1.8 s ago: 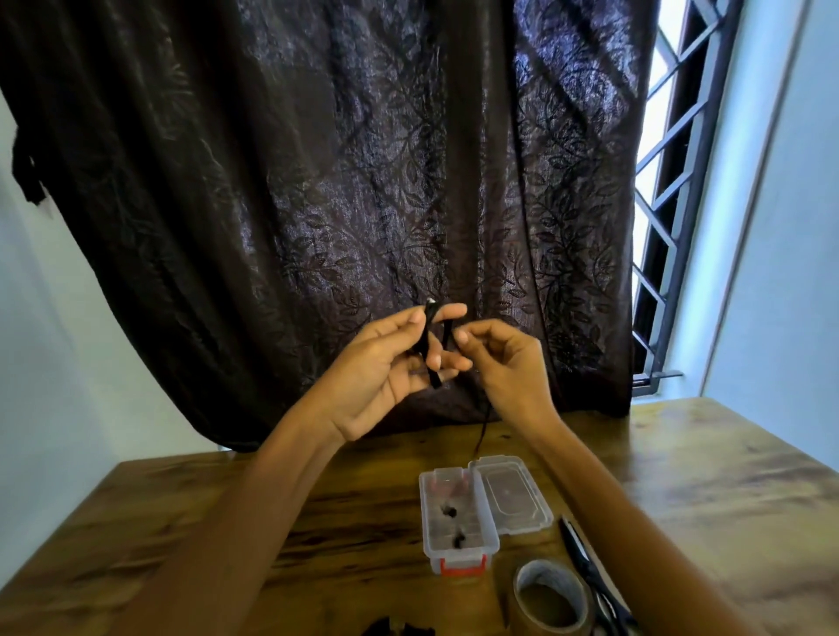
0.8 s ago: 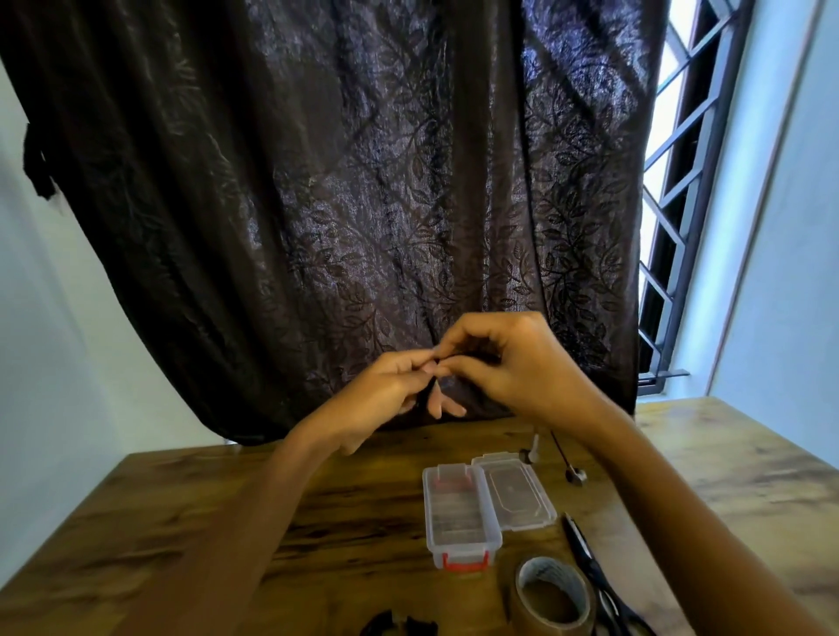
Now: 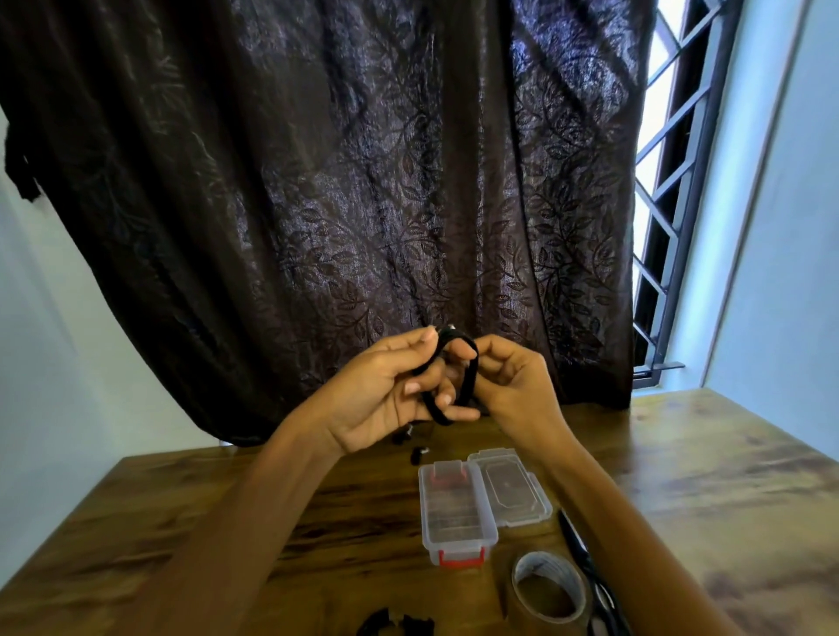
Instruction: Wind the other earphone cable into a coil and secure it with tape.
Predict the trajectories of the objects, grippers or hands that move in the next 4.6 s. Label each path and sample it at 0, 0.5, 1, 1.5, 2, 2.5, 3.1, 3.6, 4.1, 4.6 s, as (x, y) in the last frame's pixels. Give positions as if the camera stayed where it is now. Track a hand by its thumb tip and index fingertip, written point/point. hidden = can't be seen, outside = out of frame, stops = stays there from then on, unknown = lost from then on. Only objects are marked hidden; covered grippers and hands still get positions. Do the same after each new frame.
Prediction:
black wired earphones: (450, 375) (441, 376) (445, 375) (447, 376) (458, 374) (472, 378) (451, 364) (456, 373) (454, 383) (456, 383)
left hand: (445, 337)/(477, 358) (431, 333)/(466, 353) (437, 331)/(460, 358) (440, 331)/(465, 355) (447, 333)/(465, 360) (463, 350)/(479, 379) (433, 312)/(467, 327) (447, 331)/(484, 335) (438, 339)/(472, 355) (435, 343)/(468, 353)
right hand: (450, 369)/(452, 364) (453, 375)/(444, 357) (460, 380)/(459, 338) (465, 373)/(485, 356) (487, 355)/(474, 347) (504, 336)/(509, 339) (488, 381)/(480, 374) (459, 400)/(445, 392) (470, 396)/(454, 390) (451, 403)/(455, 380)

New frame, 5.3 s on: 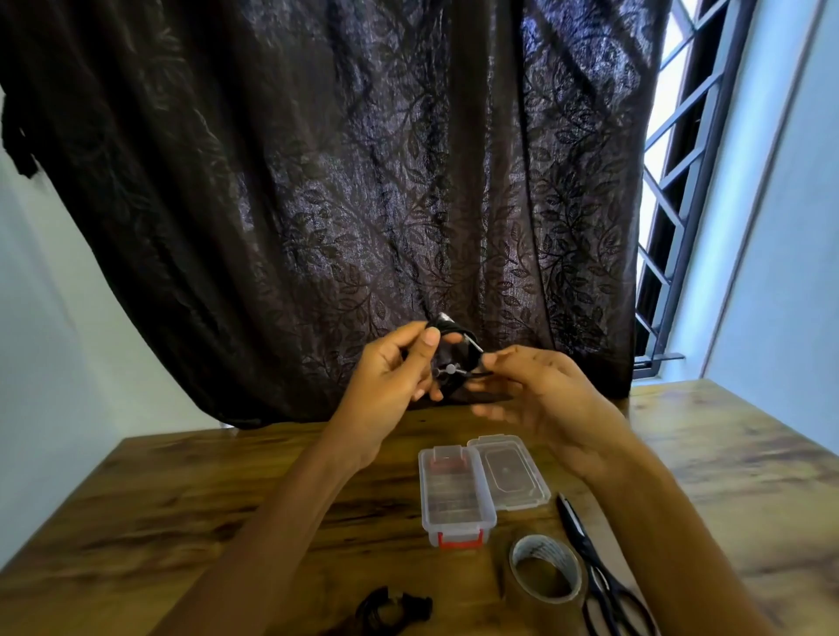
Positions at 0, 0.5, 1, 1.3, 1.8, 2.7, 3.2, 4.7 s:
black wired earphones: (455, 358) (464, 353) (484, 360) (478, 363) (449, 339) (461, 354) (464, 359) (358, 483)
left hand: (436, 329)/(467, 337) (442, 314)/(472, 323) (472, 330)/(494, 323) (467, 337)/(488, 319) (414, 296)/(449, 288) (432, 330)/(460, 331) (436, 348)/(455, 352) (342, 457)/(354, 469)
right hand: (477, 357)/(474, 367) (501, 365)/(496, 363) (500, 373)/(506, 367) (508, 356)/(503, 347) (469, 381)/(469, 370) (483, 355)/(480, 357) (489, 353)/(468, 341) (388, 491)/(393, 478)

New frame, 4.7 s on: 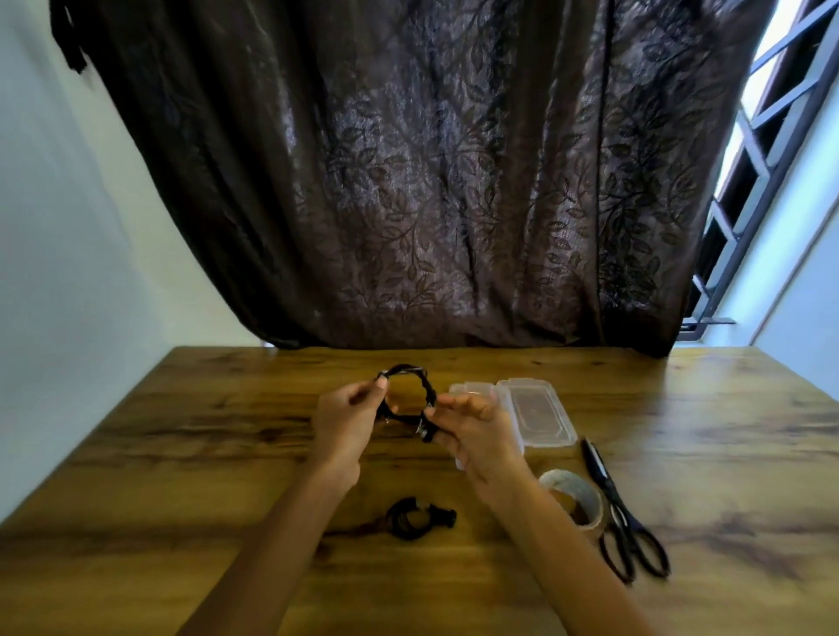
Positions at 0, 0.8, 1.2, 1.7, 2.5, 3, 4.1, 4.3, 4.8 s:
black wired earphones: (405, 397) (284, 531) (286, 528) (310, 528) (375, 516) stops
brown packing tape roll: (572, 505) (572, 505) (572, 505) (572, 505) (561, 507) (582, 450) (601, 423) (599, 428) (567, 440)
left hand: (385, 376)/(397, 388) (297, 516)/(297, 532) (298, 505)/(295, 510) (323, 483)/(319, 474) (500, 480)/(505, 478) (585, 458)/(566, 392) (605, 419)/(625, 370) (601, 427)/(616, 371) (600, 379)/(605, 377)
right hand: (429, 411)/(435, 399) (328, 542)/(334, 534) (325, 540)/(331, 531) (369, 518)/(364, 506) (541, 523)/(545, 507) (604, 463)/(586, 447) (637, 395)/(627, 398) (643, 386)/(635, 385) (606, 376)/(600, 379)

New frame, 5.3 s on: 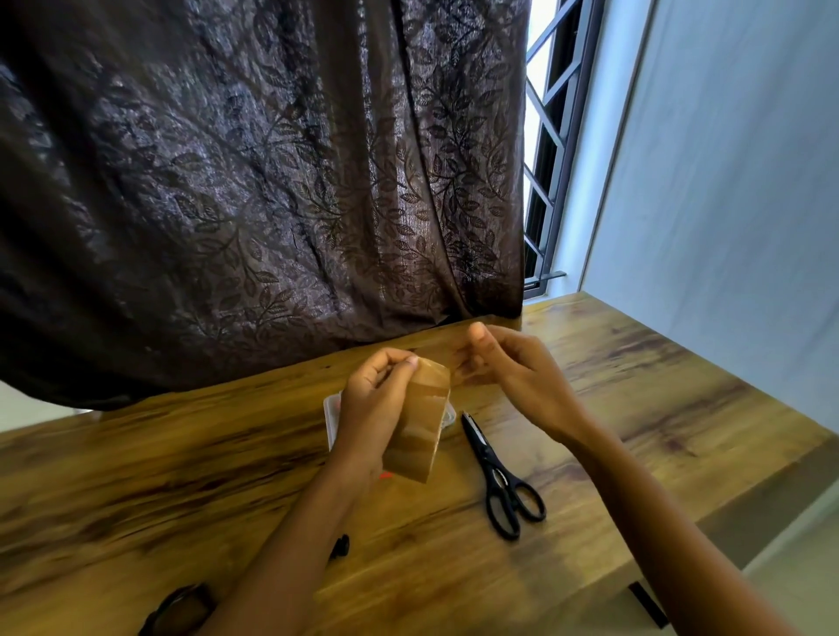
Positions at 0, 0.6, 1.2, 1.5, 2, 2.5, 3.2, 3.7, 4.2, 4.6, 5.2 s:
brown packing tape roll: (414, 430) (409, 436) (386, 430) (369, 414) (352, 389) (356, 408) (341, 406) (343, 423) (366, 450) (374, 459) (431, 485)
black scissors: (496, 473) (494, 473) (492, 440) (487, 396) (474, 375) (457, 375) (446, 386) (482, 454) (476, 475) (476, 492) (476, 492)
small piece of brown tape: hidden hidden hidden hidden hidden hidden (331, 330) (334, 347) (362, 379) (368, 390) (343, 420)
left hand: (414, 353)/(423, 364) (404, 359)/(416, 368) (376, 355)/(390, 361) (361, 336)/(373, 338) (339, 309)/(350, 308) (354, 327)/(366, 325) (310, 319)/(321, 323) (310, 335)/(331, 350) (340, 368)/(359, 376) (348, 378)/(367, 392) (329, 412)/(340, 423)
right hand: (466, 324)/(453, 357) (506, 499)/(514, 495) (498, 459)/(489, 448) (482, 453)/(488, 395) (500, 457)/(491, 378) (491, 442)/(475, 371) (470, 439)/(472, 394) (484, 476)/(489, 478) (488, 502)/(497, 501) (428, 464)/(429, 473) (420, 525)/(424, 505)

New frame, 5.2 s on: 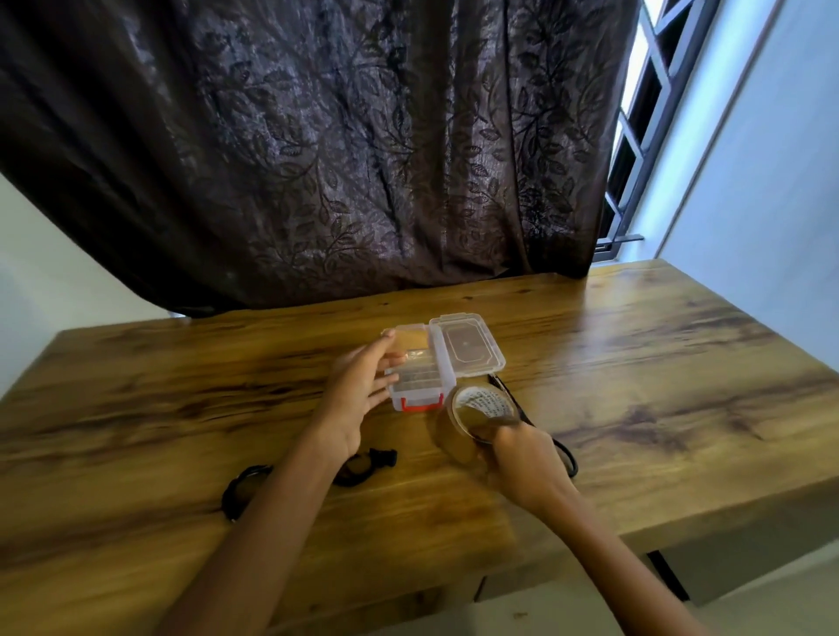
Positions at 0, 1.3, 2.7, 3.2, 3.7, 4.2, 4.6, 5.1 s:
black wired earphones: (244, 490) (244, 490) (257, 491) (277, 420) (276, 390) (264, 388) (259, 389) (266, 387)
small piece of brown tape: (408, 341) (368, 368) (320, 457) (328, 380) (294, 340) (286, 339) (275, 349) (281, 339)
left hand: (396, 331)/(404, 344) (354, 358)/(366, 356) (260, 463)/(253, 460) (277, 399)/(278, 378) (290, 365)/(300, 337) (279, 362)/(291, 330) (271, 366)/(285, 330) (285, 343)/(280, 333)
right hand: (467, 449)/(471, 434) (378, 370)/(370, 376) (333, 461)/(325, 465) (343, 391)/(333, 387) (288, 365)/(300, 353) (277, 366)/(287, 350) (284, 349)/(274, 336) (287, 352)/(272, 334)

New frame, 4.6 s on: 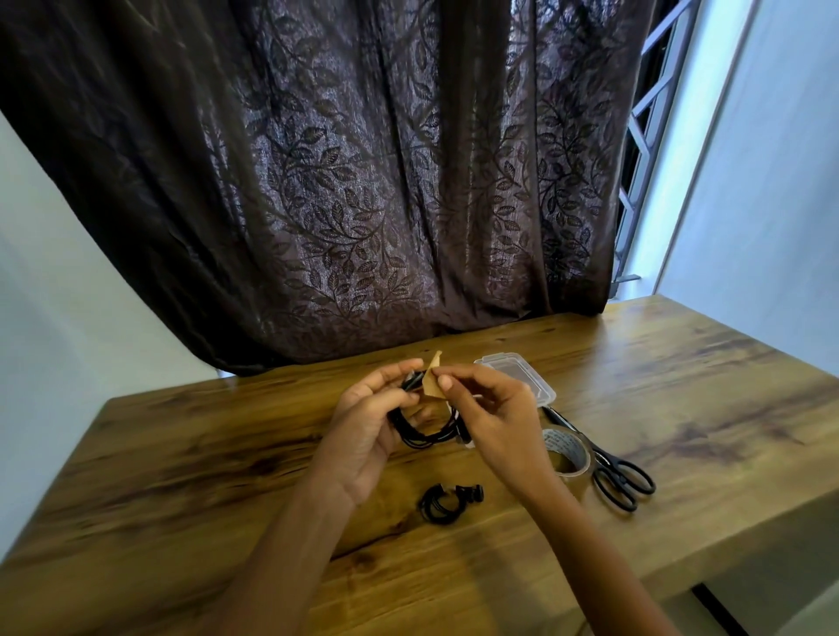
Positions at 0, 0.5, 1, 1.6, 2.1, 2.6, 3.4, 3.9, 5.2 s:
black wired earphones: (427, 412) (440, 410) (433, 402) (422, 393) (414, 400) (414, 393) (421, 403) (418, 410) (472, 538)
small piece of brown tape: (433, 376) (437, 367) (432, 370) (435, 352) (428, 356) (428, 355) (426, 375) (427, 375) (460, 515)
left hand: (420, 395)/(431, 361) (439, 371)/(430, 364) (426, 369)/(425, 364) (421, 360)/(415, 353) (413, 365)/(403, 352) (414, 361)/(408, 347) (412, 375)/(427, 365) (416, 376)/(432, 367) (458, 521)/(450, 510)
right hand: (440, 376)/(431, 365) (444, 379)/(437, 362) (432, 386)/(432, 356) (435, 371)/(438, 336) (429, 382)/(442, 340) (435, 368)/(426, 346) (438, 373)/(433, 390) (428, 385)/(423, 352) (490, 518)/(492, 525)

